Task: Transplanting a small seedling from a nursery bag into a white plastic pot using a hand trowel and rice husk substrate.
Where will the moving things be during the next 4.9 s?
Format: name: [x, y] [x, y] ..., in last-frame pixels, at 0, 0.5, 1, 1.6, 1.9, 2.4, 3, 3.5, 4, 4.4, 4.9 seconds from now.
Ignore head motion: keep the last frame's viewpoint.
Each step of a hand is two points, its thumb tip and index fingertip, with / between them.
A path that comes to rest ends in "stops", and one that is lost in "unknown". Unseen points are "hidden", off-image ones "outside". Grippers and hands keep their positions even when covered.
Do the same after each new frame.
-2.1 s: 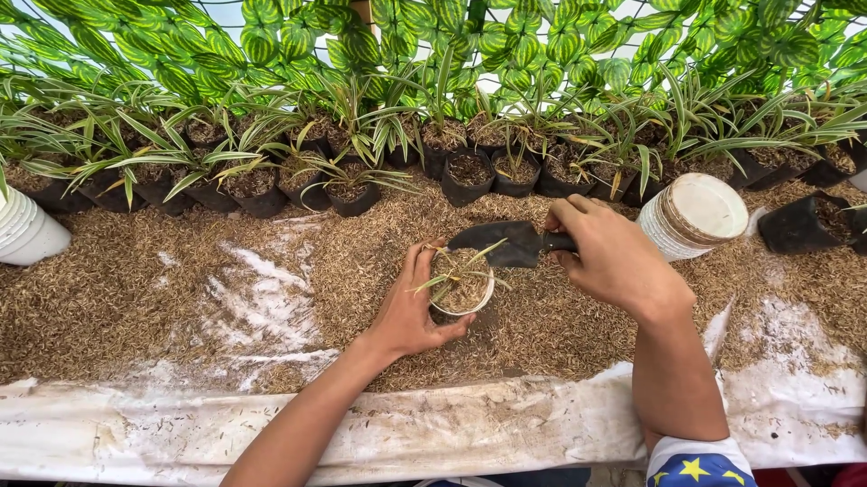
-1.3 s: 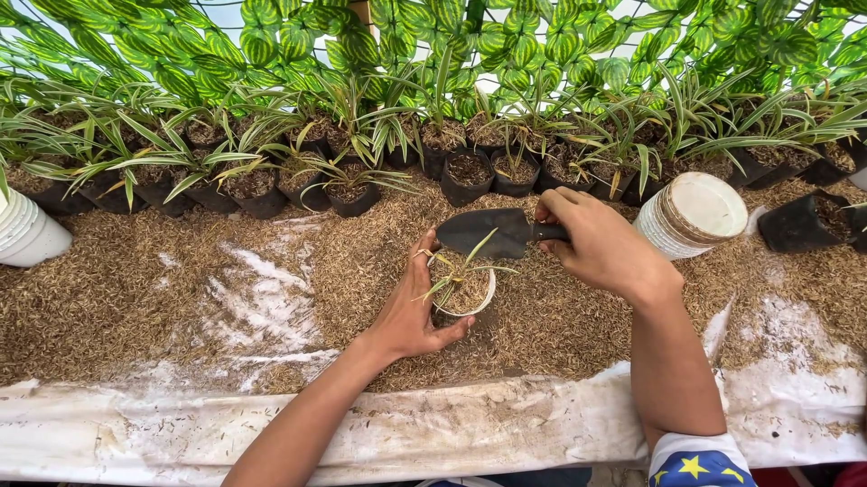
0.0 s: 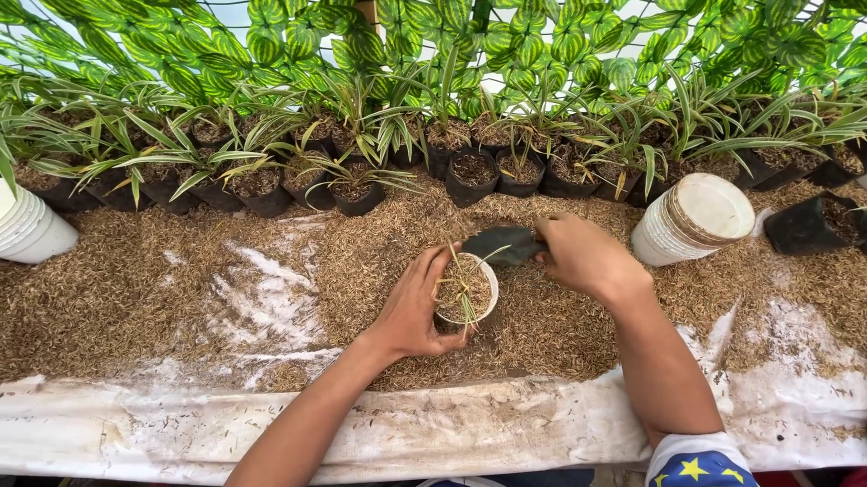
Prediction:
black hand trowel: [515, 245] [485, 237] [514, 231] [523, 169] [506, 170] [518, 206] stops
left hand: [472, 346]/[454, 249] [472, 342]/[456, 251] [475, 325]/[440, 238] [474, 319]/[461, 257] [474, 319]/[472, 272] [480, 320]/[452, 242] [485, 319]/[447, 239] [483, 322]/[440, 239] [483, 317]/[442, 232] [484, 327]/[439, 240] [483, 326]/[443, 240]
right hand: [545, 263]/[546, 256] [507, 255]/[504, 235] [561, 244]/[558, 224] [555, 206]/[539, 195] [505, 225]/[497, 203] [484, 253]/[479, 218] [482, 246]/[480, 217] [480, 244]/[480, 221] [475, 239]/[473, 215] stops

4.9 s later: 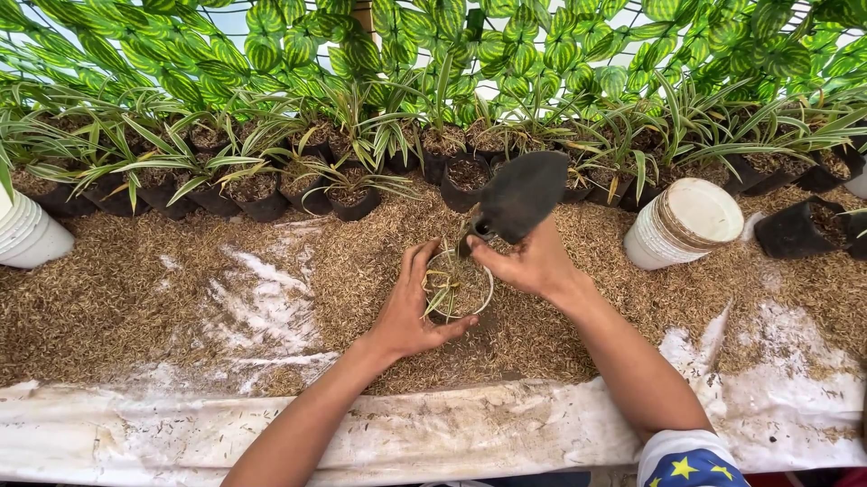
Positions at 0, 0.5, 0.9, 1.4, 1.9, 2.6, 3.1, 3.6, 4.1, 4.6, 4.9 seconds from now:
black hand trowel: [516, 204] [511, 204] [510, 205] [514, 205] [499, 203] [510, 202] [500, 211] [490, 202] [505, 205] [510, 205] [501, 205]
left hand: [479, 328]/[440, 243] [477, 329]/[442, 239] [476, 327]/[440, 244] [474, 343]/[441, 247] [480, 325]/[444, 245] [471, 321]/[462, 255] [480, 327]/[439, 236] [475, 337]/[448, 247] stops
right hand: [472, 244]/[469, 215] [473, 250]/[468, 225] [473, 253]/[468, 221] [477, 251]/[472, 221] [469, 254]/[463, 222] [471, 248]/[467, 218] [454, 258]/[455, 227] [468, 255]/[459, 224] stops

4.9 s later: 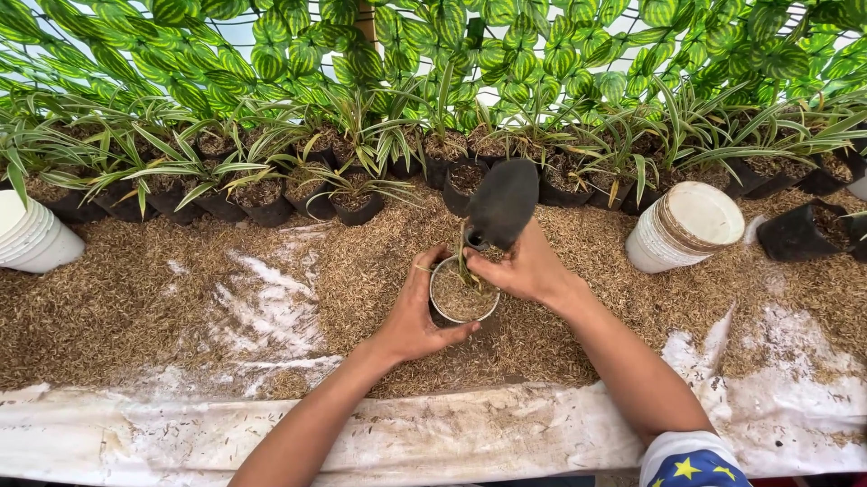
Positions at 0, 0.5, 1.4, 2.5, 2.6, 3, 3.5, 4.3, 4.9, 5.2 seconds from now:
black hand trowel: [501, 208] [501, 207] [508, 208] [498, 208] [506, 205] [502, 212] [478, 225] [507, 209] [501, 198] [498, 188]
left hand: [481, 332]/[446, 251] [483, 334]/[450, 250] [483, 329]/[446, 251] [482, 334]/[441, 249] [483, 339]/[444, 252] [485, 338]/[441, 244] [484, 338]/[441, 238] [482, 344]/[461, 256] [479, 339]/[467, 259] [481, 354]/[467, 267]
right hand: [470, 264]/[464, 228] [470, 260]/[462, 230] [477, 262]/[469, 224] [468, 260]/[460, 224] [470, 259]/[463, 225] [467, 271]/[462, 228] [451, 284]/[441, 243] [477, 261]/[471, 227] [479, 247]/[472, 226] [533, 214]/[531, 187]

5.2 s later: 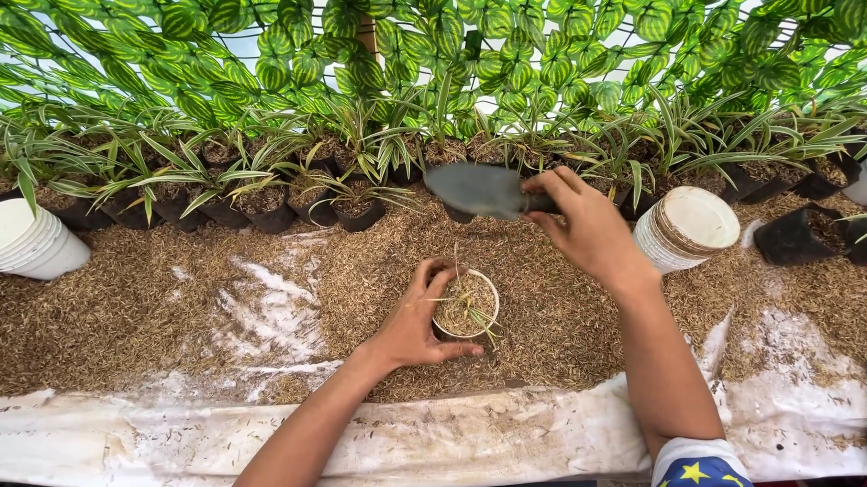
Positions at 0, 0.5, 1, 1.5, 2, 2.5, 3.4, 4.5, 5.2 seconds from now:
black hand trowel: [496, 193] [483, 265] [472, 257] [511, 236] [512, 250] [511, 240] [480, 257] [455, 253] [508, 233]
left hand: [480, 357]/[466, 271] [480, 366]/[480, 289] [480, 368]/[476, 284] [485, 336]/[444, 252] [479, 341]/[441, 249] [489, 339]/[433, 241] [484, 341]/[419, 242] [463, 362]/[461, 268] [478, 330]/[465, 278]
right hand: [531, 219]/[528, 192] [505, 296]/[505, 279] [494, 281]/[487, 260] [552, 254]/[544, 233] [556, 260]/[549, 238] [556, 258]/[549, 235] [519, 262]/[508, 241] [482, 276]/[481, 261] [549, 247]/[550, 233]

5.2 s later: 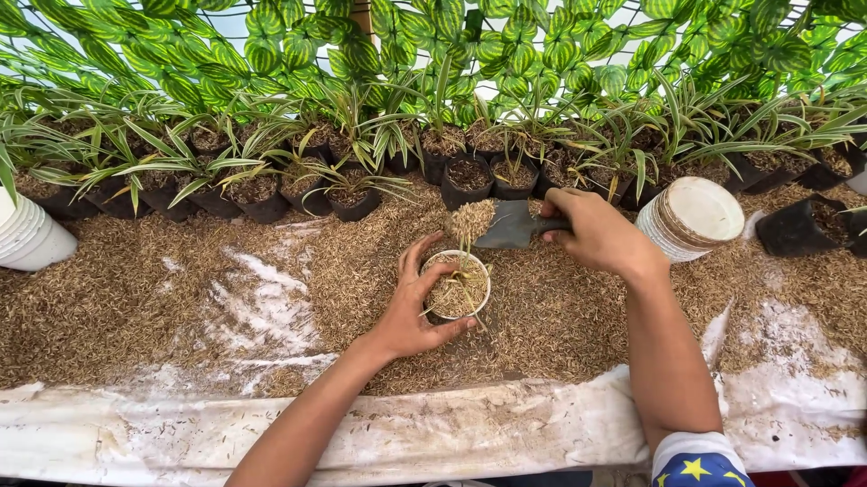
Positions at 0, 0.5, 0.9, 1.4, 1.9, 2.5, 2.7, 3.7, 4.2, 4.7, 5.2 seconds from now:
black hand trowel: [508, 225] [496, 238] [503, 235] [508, 236] [513, 244] [530, 245] [532, 259] [528, 224] [515, 245] [475, 236] [511, 241]
left hand: [477, 325]/[464, 271] [477, 320]/[458, 256] [479, 332]/[442, 240] [475, 328]/[436, 242] [482, 339]/[438, 247] [444, 305]/[444, 244] [441, 288]/[443, 240] [477, 336]/[453, 242] [477, 334]/[459, 253] [476, 336]/[458, 259] [481, 326]/[453, 246]
right hand: [550, 240]/[551, 224] [541, 252]/[540, 236] [551, 252]/[550, 239] [557, 250]/[553, 235] [560, 260]/[560, 241] [577, 256]/[576, 240] [577, 264]/[576, 251] [571, 245]/[571, 228] [553, 266]/[553, 256] [510, 253]/[507, 236] [555, 255]/[552, 245]

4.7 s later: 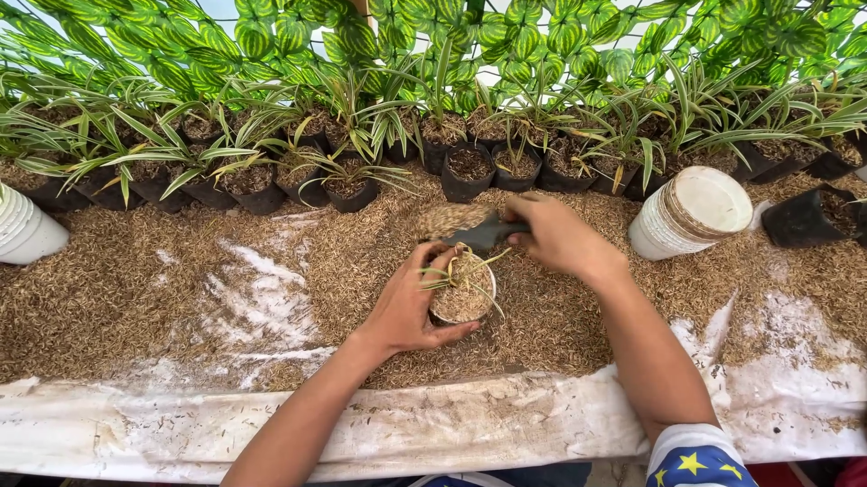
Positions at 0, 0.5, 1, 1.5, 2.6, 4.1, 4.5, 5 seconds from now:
black hand trowel: [478, 230] [516, 236] [503, 237] [521, 242] [544, 236] [548, 252] stops
left hand: [478, 331]/[459, 252] [483, 321]/[454, 238] [486, 324]/[447, 227] [483, 322]/[461, 234] [483, 317]/[459, 234] [478, 326]/[444, 227] [478, 322]/[449, 223] [479, 323]/[453, 227]
right hand: [512, 246]/[509, 228] [559, 248]/[556, 238] [539, 249]/[537, 236] [566, 260]/[567, 243] [592, 254]/[591, 234] [454, 258]/[479, 264] [510, 227]/[512, 225] [576, 264]/[576, 247]

